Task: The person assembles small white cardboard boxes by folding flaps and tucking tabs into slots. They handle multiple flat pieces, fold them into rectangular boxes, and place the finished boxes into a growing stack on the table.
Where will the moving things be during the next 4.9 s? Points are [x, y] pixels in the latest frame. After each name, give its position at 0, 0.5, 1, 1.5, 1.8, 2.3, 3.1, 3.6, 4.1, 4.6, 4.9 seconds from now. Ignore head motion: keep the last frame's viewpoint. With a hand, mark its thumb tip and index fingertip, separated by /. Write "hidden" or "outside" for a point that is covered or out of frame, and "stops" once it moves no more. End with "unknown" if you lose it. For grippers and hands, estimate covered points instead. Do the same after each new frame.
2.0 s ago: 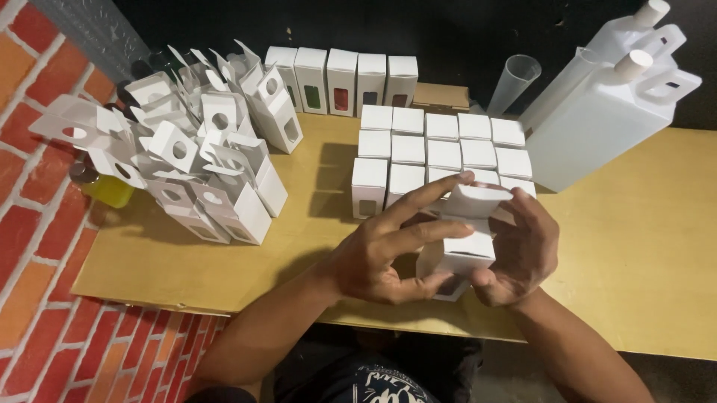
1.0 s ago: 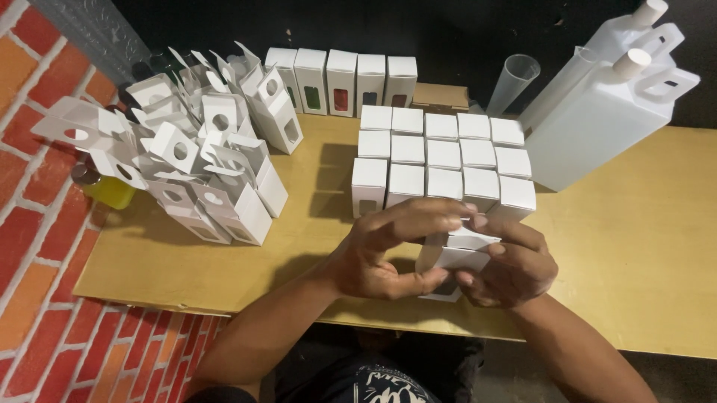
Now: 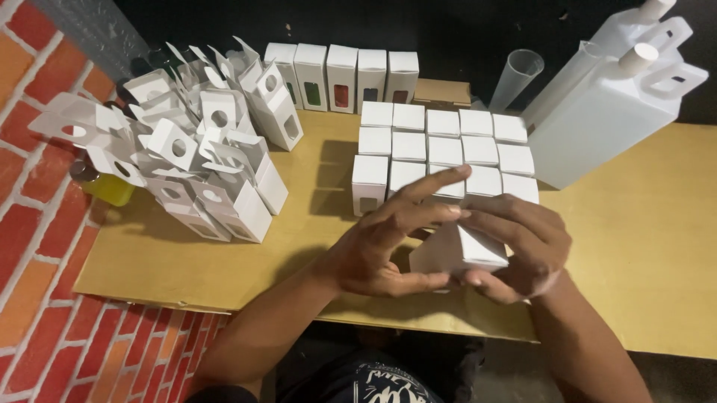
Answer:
white cardboard window box: [459, 251] [506, 236] [509, 226] [499, 236] stops
white cardboard window box: [264, 179] [264, 179] [264, 179] [264, 179] hidden hidden hidden [313, 190] [292, 248] [369, 284] [399, 301]
left hand: [456, 281]/[456, 216] [417, 338]/[431, 214] [379, 313]/[410, 217] [404, 253]/[410, 205] [332, 144]/[330, 128] [281, 166]/[292, 123] [275, 155]/[302, 118] [299, 156]/[320, 140] [282, 224]/[277, 212] [369, 251]/[373, 245] [394, 267]/[398, 250]
right hand: [468, 274]/[468, 220] [515, 262]/[505, 216] [510, 247]/[499, 203] [501, 255]/[492, 196] [504, 247]/[502, 194] [504, 239]/[506, 194] [510, 232]/[516, 192] [503, 236]/[510, 200] [448, 261]/[461, 234] [407, 273]/[418, 236] [414, 286]/[439, 219]

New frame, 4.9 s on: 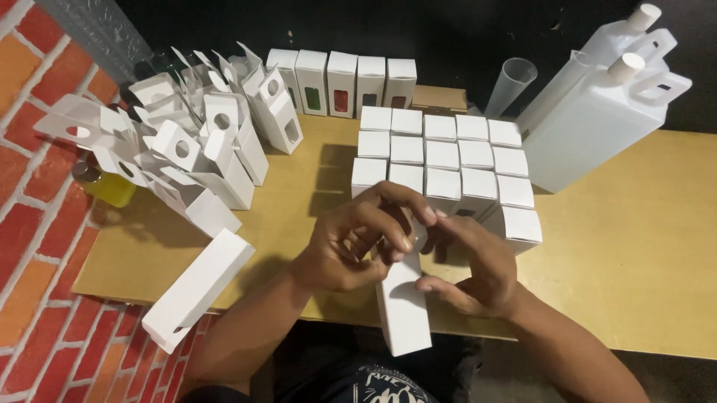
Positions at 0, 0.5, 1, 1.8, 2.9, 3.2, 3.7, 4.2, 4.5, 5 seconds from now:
white cardboard window box: [402, 297] [412, 271] [438, 257] [420, 261] [438, 279] [447, 257] [446, 244] [446, 238] [449, 245] [451, 261]
left hand: [398, 264]/[403, 246] [424, 293]/[424, 263] [424, 263]/[413, 256] [402, 240]/[414, 237] [396, 293]/[451, 239] [434, 304]/[444, 210] [437, 264]/[421, 219] [445, 245]/[423, 231] [445, 269]/[431, 203] [445, 261]/[439, 229]
right hand: [415, 285]/[440, 219] [444, 270]/[448, 258] [456, 297]/[461, 304] [417, 321]/[421, 325] [461, 347]/[473, 349] [521, 300]/[543, 314] [477, 305]/[540, 258] [495, 239]/[507, 260] [494, 253]/[501, 257] [489, 271]/[515, 272]

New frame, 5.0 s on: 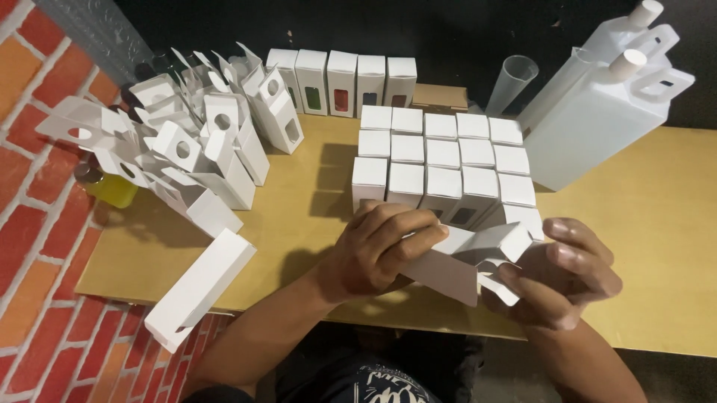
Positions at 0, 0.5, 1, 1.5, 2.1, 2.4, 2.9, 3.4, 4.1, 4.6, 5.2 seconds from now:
white cardboard window box: [448, 261] [446, 266] [447, 268] [434, 252] [433, 247] [431, 243] [426, 237] [444, 234] [463, 249] [459, 255] [453, 245]
left hand: [443, 262]/[436, 229] [438, 263]/[437, 239] [430, 291]/[431, 243] [429, 290]/[403, 233] [443, 292]/[447, 250] [443, 288]/[411, 225] [438, 273]/[420, 219] [417, 243]/[415, 174] [437, 288]/[437, 186] [439, 308]/[439, 185] [437, 285]/[435, 197]
right hand: [487, 271]/[513, 272] [481, 258]/[495, 281] [479, 258]/[474, 257] [466, 280]/[508, 254] [465, 285]/[459, 258] [462, 289]/[490, 256] [434, 299]/[448, 248] [467, 242]/[486, 203] [505, 256]/[495, 191] [489, 270]/[545, 195] [475, 266]/[495, 219]

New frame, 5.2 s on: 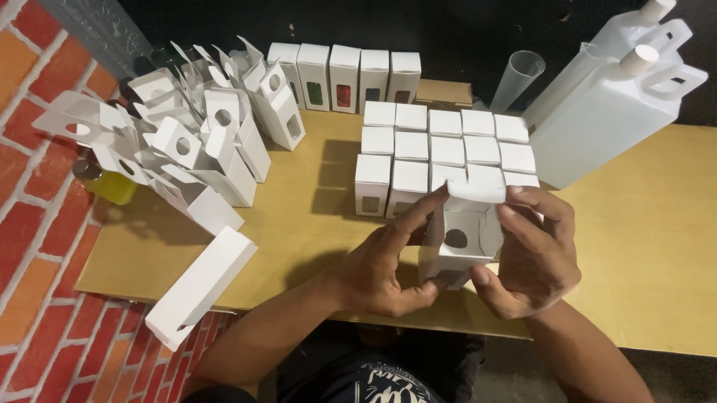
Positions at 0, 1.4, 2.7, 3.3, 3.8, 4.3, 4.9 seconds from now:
white cardboard window box: [459, 244] [467, 263] [456, 252] [458, 251] [452, 253] [449, 241] [441, 245]
left hand: [442, 284]/[442, 196] [443, 300]/[470, 264] [451, 293]/[445, 250] [453, 282]/[448, 245] [438, 287]/[466, 243] [443, 266]/[458, 221] [439, 263]/[436, 181]
right hand: [481, 265]/[502, 218] [558, 271]/[541, 185] [499, 279]/[473, 254] [491, 267]/[474, 244] [491, 261]/[467, 245] [455, 261]/[472, 217] [428, 316]/[472, 220]

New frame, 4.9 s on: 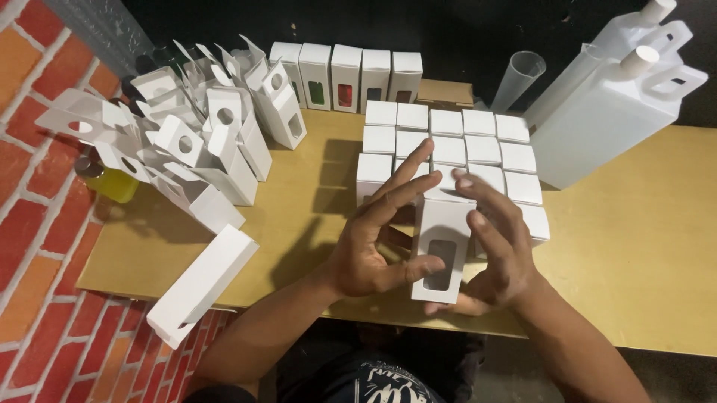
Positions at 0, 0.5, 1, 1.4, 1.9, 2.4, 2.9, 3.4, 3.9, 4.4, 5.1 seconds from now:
white cardboard window box: [443, 244] [472, 235] [463, 248] [436, 246] [466, 250] [457, 239] [478, 222] [473, 232] [468, 228] stops
white cardboard window box: [203, 284] [203, 284] [203, 284] [203, 284] [203, 284] [203, 284] [203, 284] [203, 284] [203, 284] [203, 284] [248, 262]
left hand: [441, 262]/[438, 180] [432, 228]/[455, 198] [447, 265]/[448, 208] [428, 263]/[424, 176] [443, 286]/[444, 208] [446, 273]/[441, 211] [440, 247]/[436, 236] [457, 238]/[477, 206] [461, 235]/[471, 193] [447, 258]/[444, 219] [269, 277]/[249, 229]
right hand: [430, 314]/[474, 219] [481, 316]/[480, 191] [443, 322]/[483, 197] [443, 257]/[434, 249] [445, 273]/[511, 215] [476, 255]/[477, 224] [477, 238]/[491, 213] [481, 242]/[490, 209] [471, 232]/[468, 201] [465, 240]/[475, 209] [446, 247]/[471, 196]

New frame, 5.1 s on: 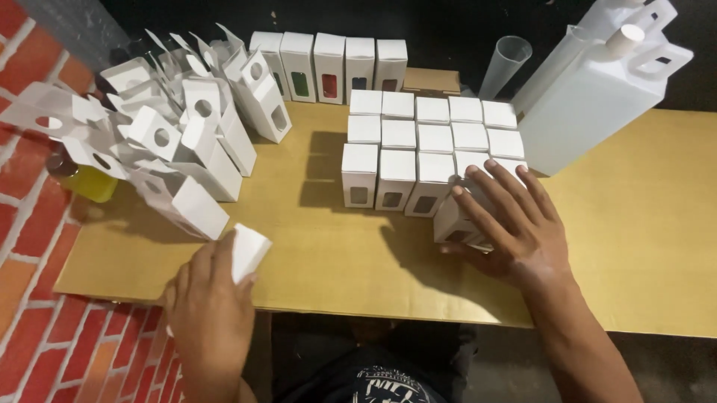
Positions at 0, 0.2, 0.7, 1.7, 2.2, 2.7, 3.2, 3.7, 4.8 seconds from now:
white cardboard window box: [233, 266] [289, 248] [423, 245] [440, 175] [443, 184] [465, 167] [434, 210] [417, 202] [434, 205]
left hand: [255, 282]/[232, 233] [298, 267]/[291, 219] [430, 278]/[436, 204] [408, 208]/[389, 142] [423, 222]/[395, 200] [408, 208]/[359, 164] [416, 225]/[387, 193] [415, 237]/[368, 196] [409, 211]/[395, 206]
right hand: [435, 244]/[456, 190] [435, 245]/[457, 195] [437, 263]/[458, 221] [453, 204]/[500, 155] [487, 168]/[483, 143] [483, 162]/[503, 151] [470, 175]/[432, 165] [443, 204]/[441, 178] [483, 218]/[433, 163]

